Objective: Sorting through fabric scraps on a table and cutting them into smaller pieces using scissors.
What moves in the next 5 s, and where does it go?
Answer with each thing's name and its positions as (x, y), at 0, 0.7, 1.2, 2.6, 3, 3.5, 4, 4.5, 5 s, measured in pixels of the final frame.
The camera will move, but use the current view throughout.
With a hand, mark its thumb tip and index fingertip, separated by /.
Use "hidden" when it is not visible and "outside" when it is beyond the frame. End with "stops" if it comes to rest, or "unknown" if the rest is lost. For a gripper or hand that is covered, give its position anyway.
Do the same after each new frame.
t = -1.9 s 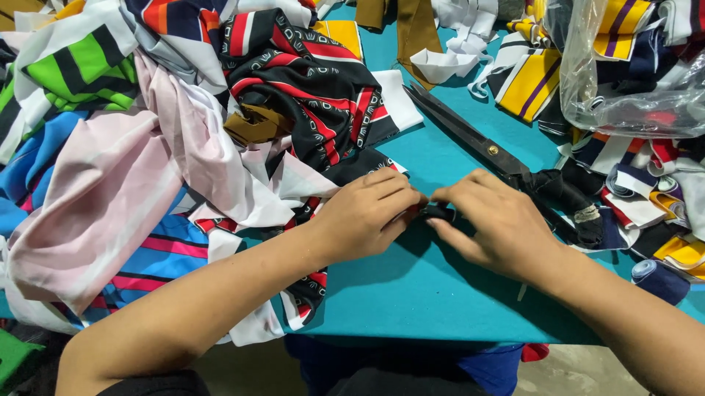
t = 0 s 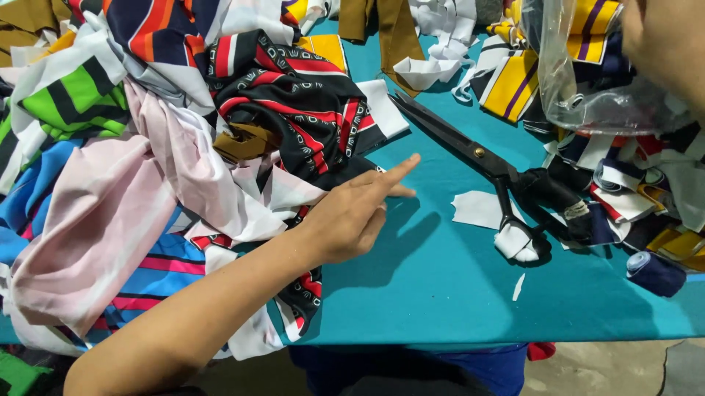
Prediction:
yellow fabric strip with purple stripe: (511, 85) (511, 85) (511, 85) (520, 80) (523, 87) (514, 102) (501, 150) (459, 238) (462, 232)
yellow fabric strip with purple stripe: hidden hidden hidden hidden hidden hidden (520, 51) (494, 107) (477, 152)
left hand: (383, 207)/(411, 158) (394, 221)/(418, 183) (389, 218)/(413, 196) (496, 111)/(524, 82) (496, 114)/(504, 109) (501, 164)/(514, 161) (460, 160)/(458, 159) (450, 192)/(466, 169) (454, 200)/(467, 171)
right hand: (623, 20)/(636, 0) (550, 233)/(561, 172) (572, 226)/(570, 209) (486, 186)/(494, 146) (494, 180)/(500, 155) (523, 135)/(519, 138) (497, 185)/(495, 182) (489, 203)/(472, 187) (484, 203)/(469, 192)

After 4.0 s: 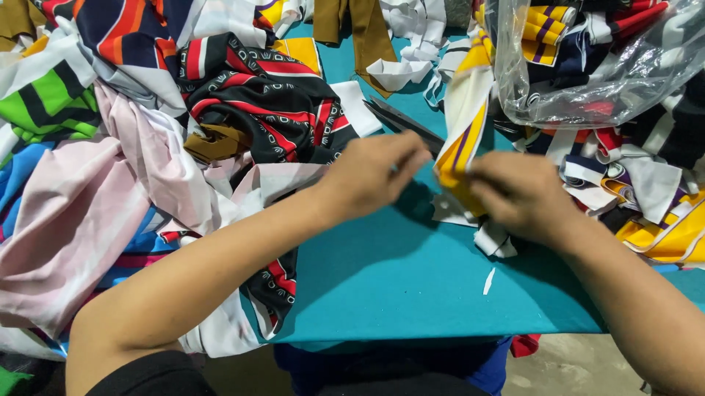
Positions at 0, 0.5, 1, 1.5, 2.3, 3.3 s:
yellow fabric strip with purple stripe: (463, 148) (424, 234) (422, 229) (422, 214) (366, 235) (407, 174)
yellow fabric strip with purple stripe: (478, 53) (458, 107) (438, 151) stops
left hand: (425, 160)/(424, 158) (420, 191)/(434, 168) (419, 198)/(430, 170) (374, 210)/(381, 204) (335, 266)/(341, 273) (396, 187)/(418, 125)
right hand: (463, 183)/(461, 181) (454, 200)/(437, 185) (450, 201)/(435, 190) (493, 167)/(480, 158) (448, 175)/(425, 154) (422, 220)/(412, 199)

